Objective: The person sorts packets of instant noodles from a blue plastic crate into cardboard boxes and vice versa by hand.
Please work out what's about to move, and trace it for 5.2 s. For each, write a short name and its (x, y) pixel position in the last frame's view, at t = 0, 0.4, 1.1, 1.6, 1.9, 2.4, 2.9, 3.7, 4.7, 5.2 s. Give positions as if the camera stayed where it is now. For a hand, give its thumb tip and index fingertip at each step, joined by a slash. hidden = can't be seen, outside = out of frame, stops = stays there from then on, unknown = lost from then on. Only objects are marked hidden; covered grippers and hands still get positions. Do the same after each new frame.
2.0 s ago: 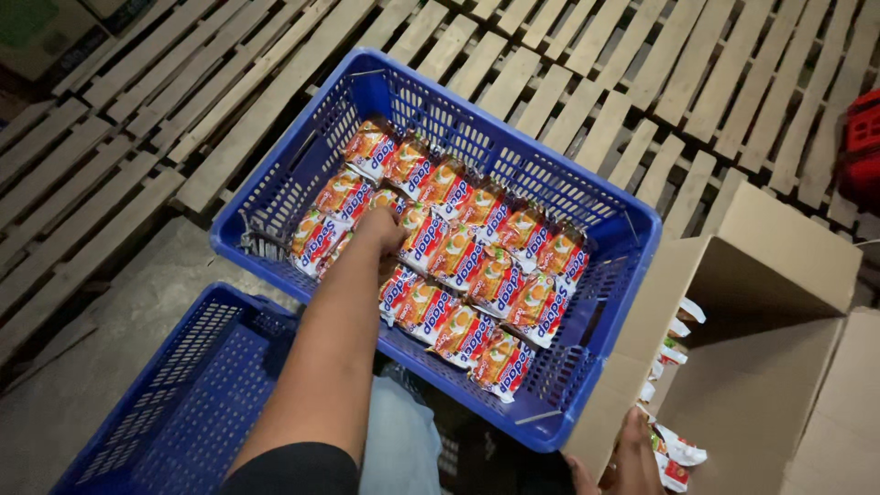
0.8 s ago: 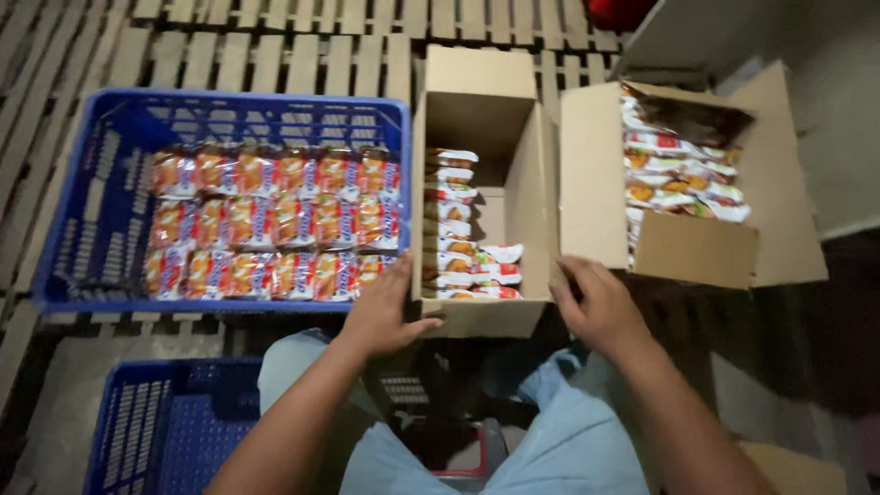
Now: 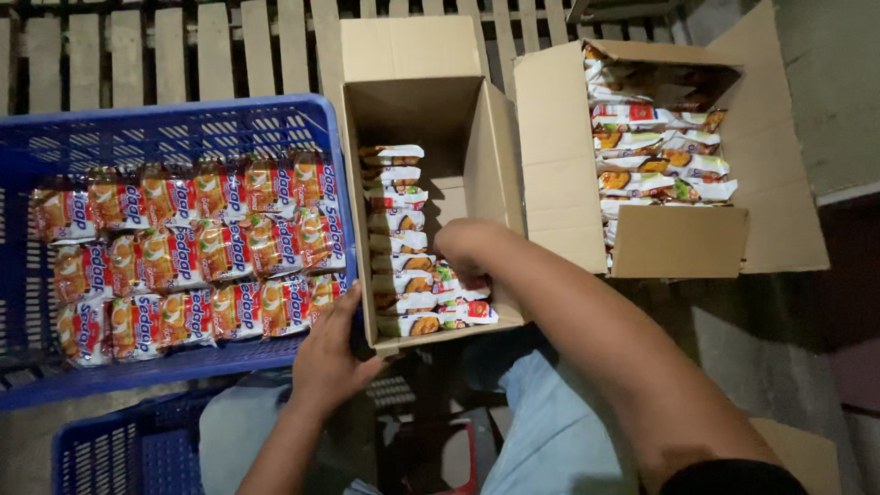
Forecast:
Sedaap instant noodle packet: (461, 275) (459, 272) (449, 280) (408, 309) (325, 310) (22, 345) (59, 290) (71, 281) stops
left hand: (381, 372)/(362, 295) (383, 367)/(359, 292) (400, 382)/(359, 294) (387, 352)/(370, 257) (295, 347)/(274, 285) (3, 377)/outside (46, 294)/(42, 284) (112, 271)/(115, 274) (406, 369)/(362, 288) (410, 375)/(363, 286)
right hand: (473, 297)/(463, 284) (468, 270)/(459, 262) (464, 273)/(448, 260) (408, 274)/(381, 265) (391, 251)/(382, 231) (347, 323)/(375, 261) (363, 325)/(397, 255) (371, 328)/(404, 252) (500, 320)/(499, 312) (474, 293)/(470, 274)

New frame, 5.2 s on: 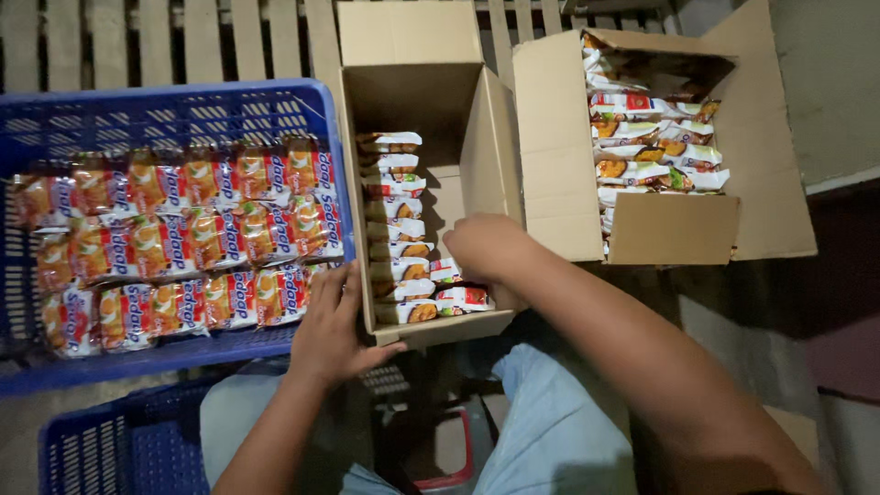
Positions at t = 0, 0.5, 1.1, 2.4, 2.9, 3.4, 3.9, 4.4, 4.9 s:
Sedaap instant noodle packet: (451, 271) (451, 278) (459, 277) (345, 348) (73, 348) (11, 260) (42, 255) (48, 258) (40, 256)
left hand: (407, 359)/(360, 271) (402, 351)/(358, 274) (398, 369)/(356, 272) (320, 369)/(296, 315) (69, 380)/(17, 344) (10, 269)/outside (55, 264)/(45, 239) (76, 295)/(62, 245) (199, 295)/(190, 254)
right hand: (470, 279)/(465, 261) (469, 289)/(461, 281) (473, 257)/(458, 254) (362, 356)/(357, 315) (348, 343)/(349, 274) (412, 290)/(416, 249) (385, 335)/(388, 269) (405, 290)/(416, 274) (372, 333)/(378, 268)

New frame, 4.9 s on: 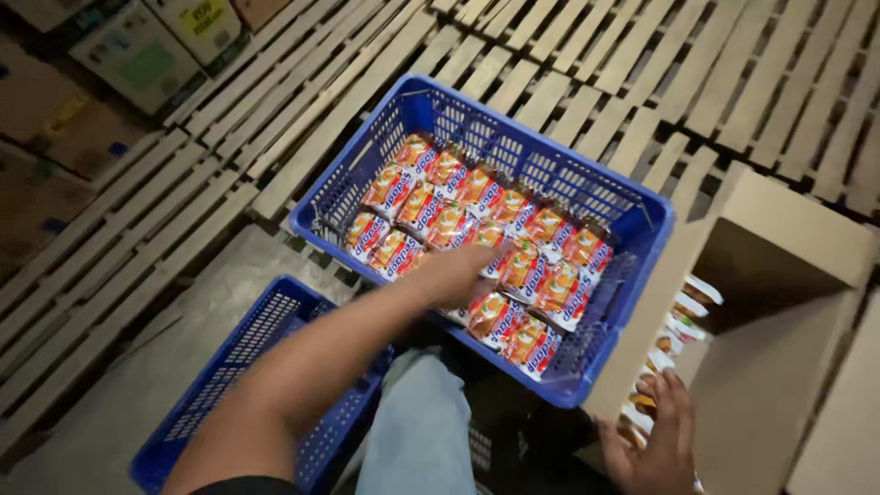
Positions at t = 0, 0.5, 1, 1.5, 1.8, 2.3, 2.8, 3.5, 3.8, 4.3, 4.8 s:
Sedaap instant noodle packet: (701, 290) (701, 290) (701, 290) (670, 275) (694, 270) (753, 357) (650, 391) (463, 313) (469, 290) (515, 333) (522, 343)
left hand: (493, 293)/(502, 260) (592, 458)/(598, 361) (584, 445)/(589, 358) (559, 453)/(569, 367) (554, 447)/(572, 364) (584, 449)/(590, 360) (631, 405)/(628, 347) (450, 329)/(445, 284) (460, 287)/(465, 259) (509, 337)/(507, 320) (512, 354)/(491, 358)
right hand: (601, 427)/(660, 385) outside/(747, 485) (748, 336)/(746, 323) (660, 284)/(680, 284) (689, 274)/(684, 272) (792, 375)/(772, 370) (646, 470)/(660, 435) (560, 390)/(602, 343) (576, 388)/(624, 347) (585, 392)/(628, 350) (595, 376)/(626, 354)

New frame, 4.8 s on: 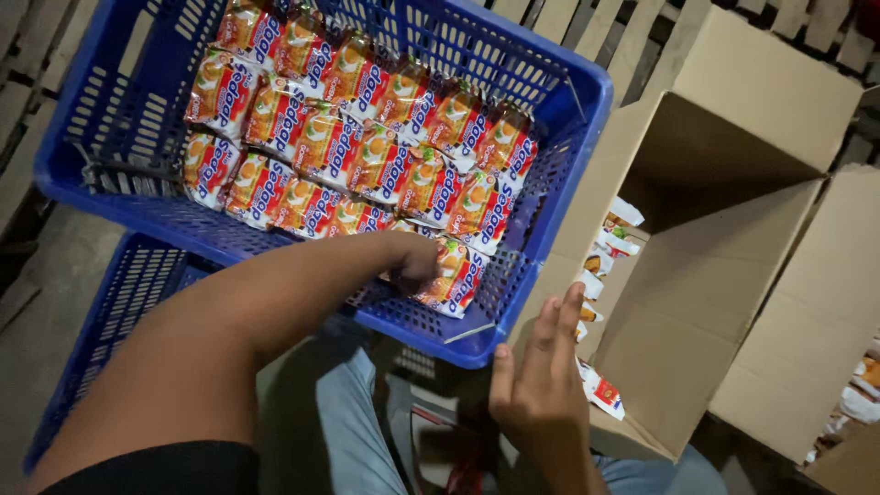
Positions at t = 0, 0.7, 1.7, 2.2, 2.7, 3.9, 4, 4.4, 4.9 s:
Sedaap instant noodle packet: (624, 212) (624, 212) (640, 191) (774, 353) (605, 422) (405, 260) stops
left hand: (437, 290)/(414, 298) (561, 398)/(556, 301) (538, 409)/(530, 309) (499, 322)/(519, 288) (553, 455)/(536, 332) (392, 259)/(373, 270) (385, 258)/(373, 272) (392, 271)/(373, 263) (550, 426)/(555, 317)
right hand: (514, 352)/(551, 323) (622, 344)/(637, 305) (635, 204)/(633, 180) (739, 417)/(774, 425) (598, 488)/outside (504, 398)/(562, 331) (504, 393)/(562, 321) (511, 388)/(564, 313) (586, 387)/(598, 326)

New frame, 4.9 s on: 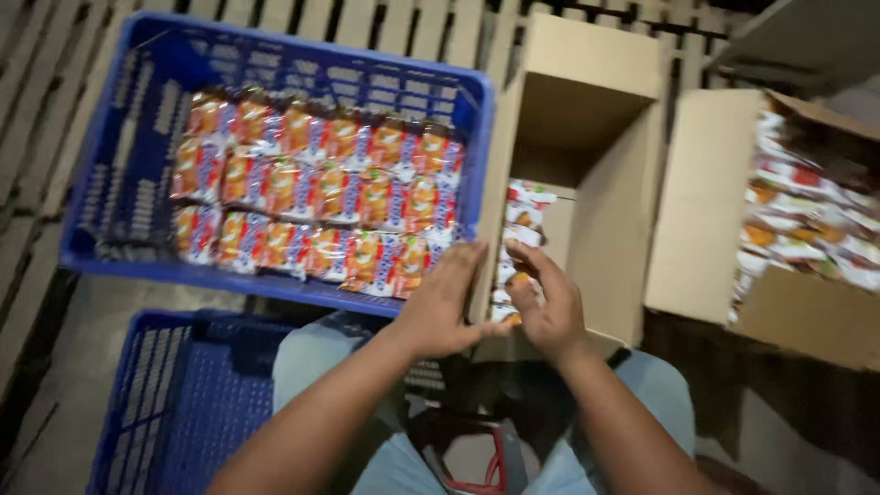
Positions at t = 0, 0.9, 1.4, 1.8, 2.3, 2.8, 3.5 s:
Sedaap instant noodle packet: (531, 194) (520, 192) (566, 194) (582, 316) (495, 340) (481, 389) (304, 230)
left hand: (503, 336)/(485, 252) (505, 356)/(474, 257) (502, 365)/(482, 258) (481, 365)/(502, 291) (483, 385)/(455, 329) (467, 400)/(474, 320) (280, 227)/(274, 203)
right hand: (521, 296)/(523, 252) (503, 201)/(509, 185) (564, 241)/(563, 210) (579, 400)/(599, 381) (527, 415)/(577, 352) (487, 373)/(483, 284) (477, 310)/(492, 255)

